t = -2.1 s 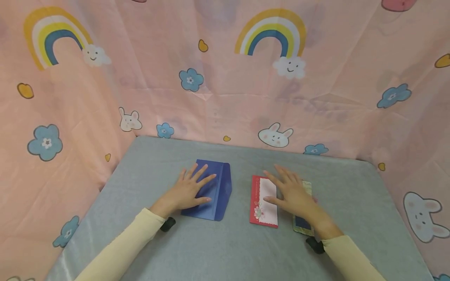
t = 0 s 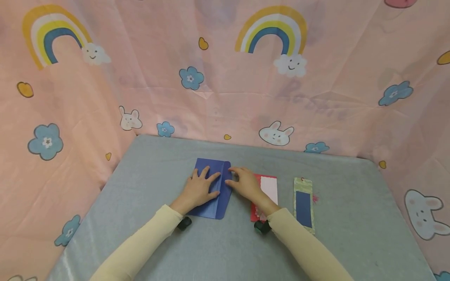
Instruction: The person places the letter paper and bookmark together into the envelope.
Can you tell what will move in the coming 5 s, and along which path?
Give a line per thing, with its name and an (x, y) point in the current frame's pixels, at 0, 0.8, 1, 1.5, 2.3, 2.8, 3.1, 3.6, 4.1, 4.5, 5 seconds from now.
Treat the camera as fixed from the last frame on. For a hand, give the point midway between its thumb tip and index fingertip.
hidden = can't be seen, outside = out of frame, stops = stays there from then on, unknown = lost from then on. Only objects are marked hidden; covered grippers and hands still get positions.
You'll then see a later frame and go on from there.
right hand: (233, 174) (229, 176) (229, 177) (228, 177) (229, 177) (229, 177) (228, 177) (229, 177) (230, 178) (233, 176) (250, 173)

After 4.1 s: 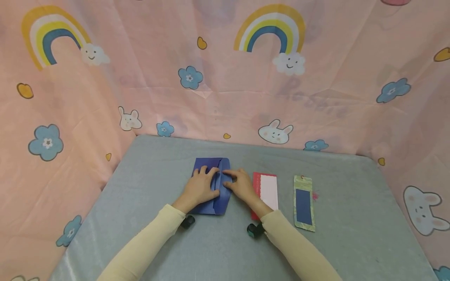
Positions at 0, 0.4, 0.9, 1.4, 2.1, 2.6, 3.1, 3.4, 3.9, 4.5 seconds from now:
red and white letter paper: (266, 197) (266, 197) (266, 197) (266, 197) (266, 197) (265, 198) (266, 198) (265, 195) (265, 191) (259, 186)
right hand: (230, 177) (233, 175) (250, 171) (270, 175) (276, 186) (275, 188) (275, 187) (278, 184) (278, 179) (273, 174)

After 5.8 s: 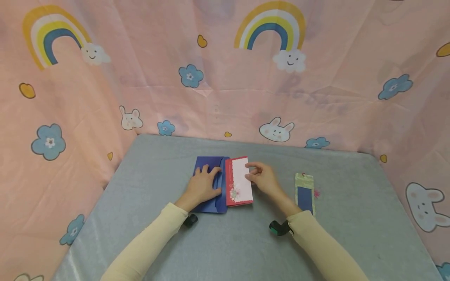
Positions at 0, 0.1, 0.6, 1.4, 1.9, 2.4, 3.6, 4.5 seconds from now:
red and white letter paper: (238, 181) (237, 182) (236, 182) (233, 182) (230, 182) (227, 182) stops
right hand: (252, 170) (251, 170) (249, 170) (246, 171) (243, 173) (241, 173) (238, 171) (236, 171)

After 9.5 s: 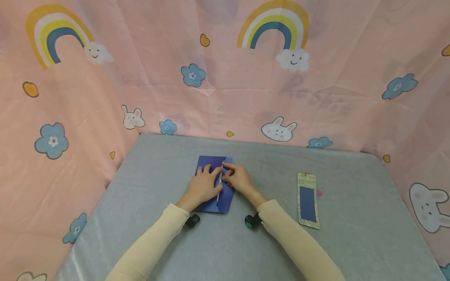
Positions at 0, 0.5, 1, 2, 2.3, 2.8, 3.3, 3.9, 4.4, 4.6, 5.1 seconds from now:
right hand: (229, 170) (229, 170) (229, 170) (229, 170) (230, 170) (233, 169) (245, 166) (276, 166) (302, 171) (308, 173) (313, 181)

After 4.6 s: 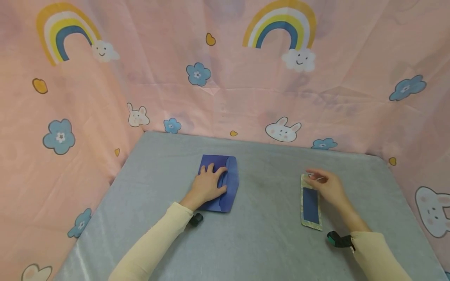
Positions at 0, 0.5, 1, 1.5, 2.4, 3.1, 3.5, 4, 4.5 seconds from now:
right hand: (312, 174) (317, 182) (314, 186) (313, 185) (312, 186) (313, 185) (311, 185) (309, 183) (305, 183)

